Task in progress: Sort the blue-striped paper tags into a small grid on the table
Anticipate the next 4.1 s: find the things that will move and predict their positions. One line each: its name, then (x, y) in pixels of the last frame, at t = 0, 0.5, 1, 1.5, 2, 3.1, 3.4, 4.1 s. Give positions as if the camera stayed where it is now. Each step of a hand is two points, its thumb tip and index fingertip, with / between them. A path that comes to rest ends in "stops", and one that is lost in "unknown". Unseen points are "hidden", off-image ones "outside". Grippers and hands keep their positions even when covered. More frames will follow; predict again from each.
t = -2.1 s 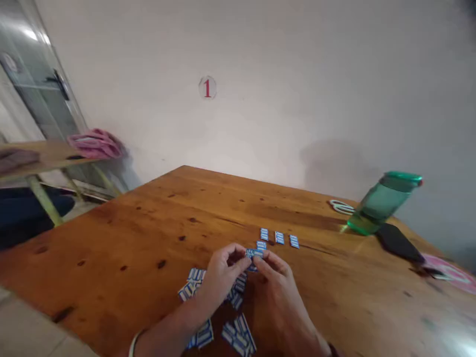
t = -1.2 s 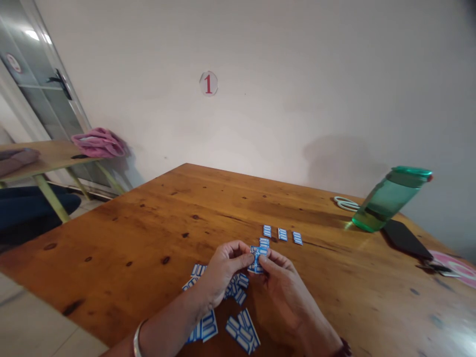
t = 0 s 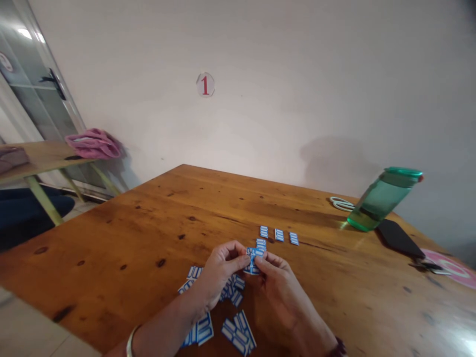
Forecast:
left hand: (255, 257)/(247, 261) (254, 257)/(247, 259) (251, 261)/(248, 263) (244, 263)/(248, 257) (243, 277)/(241, 279) (240, 279)/(245, 253) (240, 282)/(244, 255) (237, 256)/(245, 250)
right hand: (255, 258)/(253, 259) (255, 259)/(255, 262) (249, 262)/(249, 269) (257, 257)/(260, 266) (258, 264)/(259, 272) (257, 269)/(254, 274) (256, 268)/(253, 273) (253, 266)/(252, 274)

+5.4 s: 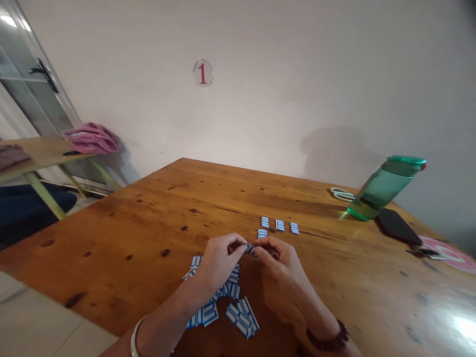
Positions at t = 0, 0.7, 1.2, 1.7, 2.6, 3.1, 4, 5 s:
stack of blue-striped paper tags: (251, 250) (252, 254) (287, 241) (279, 238) (277, 238) stops
left hand: (246, 246)/(248, 250) (245, 250)/(252, 252) (236, 237)/(243, 239) (233, 233)/(239, 235) (233, 235)/(240, 237) (239, 230)/(245, 231) (244, 240)/(252, 233) (246, 242)/(257, 233)
right hand: (255, 248)/(253, 250) (259, 252)/(253, 259) (288, 239)/(295, 247) (283, 229)/(287, 227) (282, 238)/(279, 243) (281, 234)/(282, 237) (287, 243)/(268, 233) (281, 242)/(267, 236)

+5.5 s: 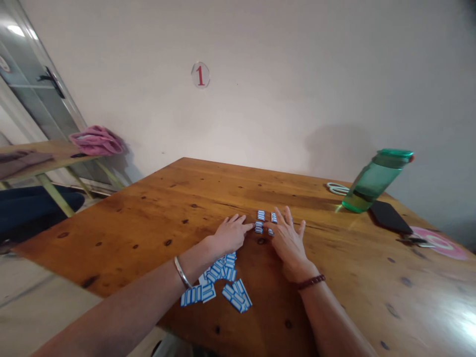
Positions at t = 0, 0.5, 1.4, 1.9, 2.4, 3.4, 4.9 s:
blue-striped paper tag: hidden hidden hidden (237, 256) (238, 251) (218, 216) (219, 217)
left hand: (244, 233)/(254, 225) (243, 229)/(247, 219) (228, 290)/(218, 253) (214, 234)/(211, 217) (234, 219)/(238, 228) (219, 218)/(219, 216) (219, 218)/(219, 217)
right hand: (279, 233)/(263, 227) (285, 228)/(273, 218) (236, 252)/(231, 246) (239, 261)/(235, 251) (239, 250)/(240, 257) (250, 252)/(232, 258) (241, 261)/(234, 258)

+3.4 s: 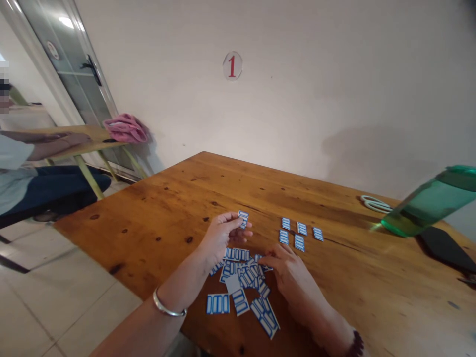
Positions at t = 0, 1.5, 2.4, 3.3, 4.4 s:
blue-striped paper tag: (243, 219) (244, 220) (244, 222) (241, 218) (251, 235)
left hand: (243, 221)/(245, 220) (244, 221)/(244, 221) (244, 222)/(246, 222) (240, 219)/(242, 218) (254, 231)/(254, 228)
right hand: (275, 264)/(254, 266) (264, 272)/(257, 268) (265, 275)/(261, 274) (257, 260)/(246, 251) unknown

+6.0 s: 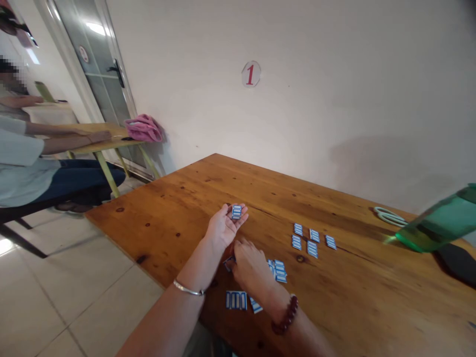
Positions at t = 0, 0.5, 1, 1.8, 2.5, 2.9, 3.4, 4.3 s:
blue-striped paper tag: (237, 212) (238, 213) (253, 224) (271, 236) (276, 239) (279, 244) (269, 230) (255, 216)
blue-striped paper tag: (230, 263) (229, 264) (269, 241) (285, 240) (277, 246) hidden hidden hidden
left hand: (228, 206)/(236, 205) (230, 207)/(238, 205) (257, 221)/(257, 218) (278, 231)/(271, 234) (283, 238)/(282, 243) (290, 245)/(287, 250) (274, 229)/(273, 231) (257, 216)/(255, 216)
right hand: (233, 263)/(233, 254) (235, 262)/(233, 255) (264, 243)/(263, 235) (288, 237)/(283, 240) (283, 241)/(282, 250) (284, 241)/(286, 248) (283, 239)/(281, 240) (254, 255)/(249, 252)

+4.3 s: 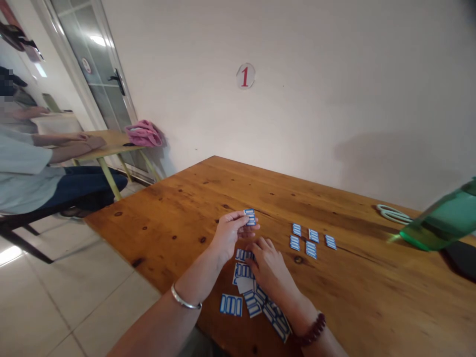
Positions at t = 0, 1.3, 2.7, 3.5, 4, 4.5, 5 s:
blue-striped paper tag: (250, 217) (268, 235) (272, 237) (273, 236) (248, 216) (252, 220) (265, 236)
blue-striped paper tag: hidden (259, 249) (259, 249) (259, 249) (254, 245) (254, 248) (272, 243)
left hand: (252, 217)/(250, 217) (270, 234)/(261, 233) (274, 236)/(269, 239) (277, 235)/(275, 237) (249, 215)/(245, 217) (254, 219)/(250, 220) (267, 234)/(261, 234)
right hand: (251, 256)/(246, 254) (270, 237)/(269, 241) (273, 235)/(275, 241) (275, 234)/(276, 241) (260, 245)/(260, 248) (259, 250)/(258, 250) (269, 239)/(269, 233)

